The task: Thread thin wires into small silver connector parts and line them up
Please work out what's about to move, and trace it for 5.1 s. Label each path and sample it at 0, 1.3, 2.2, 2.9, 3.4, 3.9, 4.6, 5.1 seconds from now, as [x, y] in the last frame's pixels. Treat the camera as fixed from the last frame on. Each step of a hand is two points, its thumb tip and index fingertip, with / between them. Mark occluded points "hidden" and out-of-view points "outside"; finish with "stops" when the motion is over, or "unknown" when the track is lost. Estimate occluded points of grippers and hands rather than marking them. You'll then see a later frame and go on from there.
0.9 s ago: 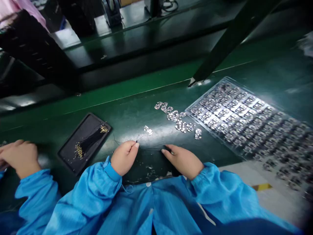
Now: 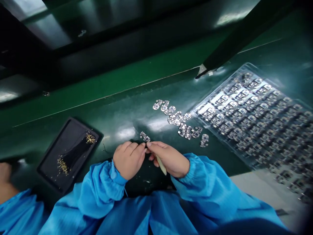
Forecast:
cream pointed stick tool: [161, 164] [153, 134] [151, 135] [148, 135] [153, 134] [152, 135] [160, 144] [167, 151]
small silver connector part: [145, 137] [145, 137] [144, 136] [145, 136] [145, 136] [145, 136] [146, 139] [148, 143]
left hand: [142, 151]/[145, 145] [141, 140]/[140, 139] [141, 140]/[140, 139] [141, 140]/[141, 139] [141, 140]/[141, 139] [141, 140]/[141, 139] [140, 141]/[140, 139] [142, 144]/[142, 144]
right hand: [146, 143]/[144, 148] [161, 132]/[161, 125] [155, 134]/[155, 127] [150, 129]/[145, 128] [159, 131]/[159, 125] [157, 133]/[156, 126] [136, 131]/[137, 134] [159, 132]/[158, 127]

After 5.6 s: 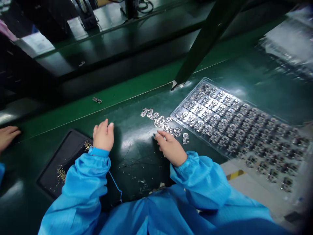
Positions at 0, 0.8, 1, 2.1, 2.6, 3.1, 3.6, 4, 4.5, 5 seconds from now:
small silver connector part: hidden hidden hidden hidden hidden hidden [169, 134] [164, 135] [160, 144] [144, 138]
left hand: [110, 123]/[107, 118] [123, 165]/[120, 156] [130, 171]/[129, 161] [140, 181]/[139, 170] [142, 181]/[141, 170] [155, 190]/[158, 178] [147, 172]/[149, 167] [133, 163]/[134, 157] [131, 161]/[132, 157] [132, 151]/[133, 148]
right hand: [156, 134]/[155, 131] [160, 130]/[160, 128] [162, 141]/[162, 137] [173, 159]/[171, 154] [173, 149]/[174, 150] [175, 178]/[177, 184] [161, 155]/[160, 155] [167, 136]/[164, 132] [161, 139]/[158, 134] [142, 147]/[139, 143]

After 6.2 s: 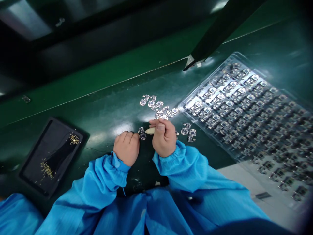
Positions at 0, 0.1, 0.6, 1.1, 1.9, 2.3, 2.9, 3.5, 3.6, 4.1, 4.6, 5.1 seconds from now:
cream pointed stick tool: [151, 131] [150, 131] [155, 130] [160, 129] hidden hidden hidden hidden hidden [160, 182] [174, 171] [174, 175]
small silver connector part: [142, 133] [142, 133] [140, 133] [139, 135] [29, 102] stops
small silver connector part: [174, 136] [174, 136] [174, 136] [174, 135] [174, 134] [170, 140] [148, 135] [149, 137] stops
thin black wire: hidden hidden hidden hidden hidden hidden hidden [123, 155] [128, 158] [134, 155] [142, 148] [143, 156]
left hand: [138, 137]/[138, 136] [138, 138]/[138, 135] [137, 139]/[137, 136] [137, 136]/[137, 137] [111, 143]/[109, 133] [117, 152]/[116, 140] [104, 152]/[105, 142] [112, 157]/[114, 147] [120, 163]/[122, 152] [125, 160]/[126, 155] [115, 158]/[117, 154] [118, 172]/[119, 159]
right hand: [156, 127]/[156, 119] [155, 127]/[155, 120] [141, 129]/[137, 128] [172, 117]/[163, 114] [175, 139]/[172, 131] [171, 140]/[170, 132] [139, 145]/[140, 142] [135, 159]/[130, 151] [138, 162]/[132, 151] [144, 158]/[144, 145] [169, 147]/[170, 136] [167, 151]/[171, 142]

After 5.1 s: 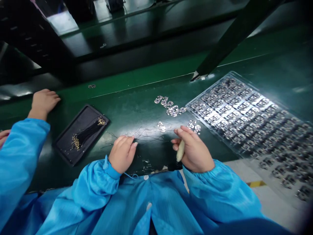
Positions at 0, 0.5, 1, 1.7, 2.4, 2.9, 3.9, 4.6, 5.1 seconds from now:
cream pointed stick tool: [181, 150] [169, 158] [175, 145] [172, 121] [171, 121] [170, 122] [170, 122] [172, 121] [174, 120]
left hand: [135, 145]/[136, 138] [154, 141]/[154, 139] [158, 134]/[158, 132] [158, 128]/[158, 127] [158, 128]/[159, 127] [158, 128]/[158, 127] stops
right hand: [176, 129]/[180, 126] [162, 137]/[160, 134] [170, 125]/[170, 122] [176, 118]/[181, 108] [176, 118]/[179, 110] [175, 118]/[177, 110] [173, 119]/[176, 110] [158, 121]/[154, 117] [184, 112]/[180, 108]

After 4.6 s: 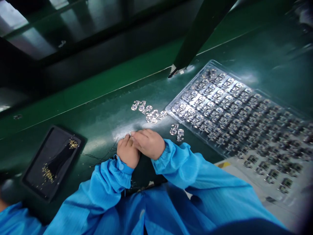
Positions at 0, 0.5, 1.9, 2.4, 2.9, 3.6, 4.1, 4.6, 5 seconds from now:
cream pointed stick tool: [151, 133] [153, 131] hidden hidden hidden [148, 180] [156, 184] [165, 189] [166, 174]
small silver connector part: [142, 139] [142, 140] [28, 126] stops
thin black wire: hidden hidden hidden hidden hidden [121, 151] [130, 160] [143, 162] [148, 157]
left hand: [138, 143]/[138, 138] [138, 140]/[138, 137] [130, 161]/[129, 150] [133, 161]/[130, 152] [119, 171]/[118, 161] [118, 156]/[122, 154] [129, 165]/[134, 159] [140, 166]/[140, 156] [142, 162]/[143, 156]
right hand: [134, 138]/[130, 133] [161, 122]/[158, 115] [178, 139]/[174, 135] [148, 151]/[145, 141] [145, 150]/[139, 143] [141, 181]/[134, 166] [133, 170]/[129, 156] [144, 161]/[144, 168] [153, 154]/[151, 158]

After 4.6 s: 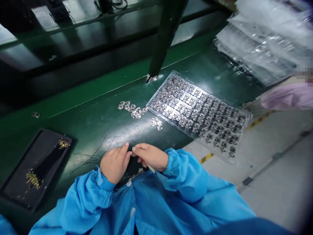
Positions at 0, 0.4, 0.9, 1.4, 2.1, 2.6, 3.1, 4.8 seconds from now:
cream pointed stick tool: [151, 168] [151, 156] [150, 144] [149, 133] [144, 133] [143, 132] hidden [150, 154]
small silver connector part: [155, 121] [155, 121] [140, 131] [137, 136] [138, 137] [137, 137] hidden [137, 138]
left hand: [129, 153]/[128, 146] [131, 150]/[131, 146] [123, 142]/[123, 143] [133, 139]/[133, 142] [134, 139]/[133, 141] [134, 139]/[133, 141] [131, 141]/[132, 141] [124, 149]/[126, 148]
right hand: [132, 148]/[133, 155] [139, 141]/[138, 146] [139, 138]/[135, 137] [153, 122]/[159, 113] [148, 129]/[152, 120] [147, 130]/[150, 121] [133, 134]/[129, 130] [139, 138]/[137, 139]

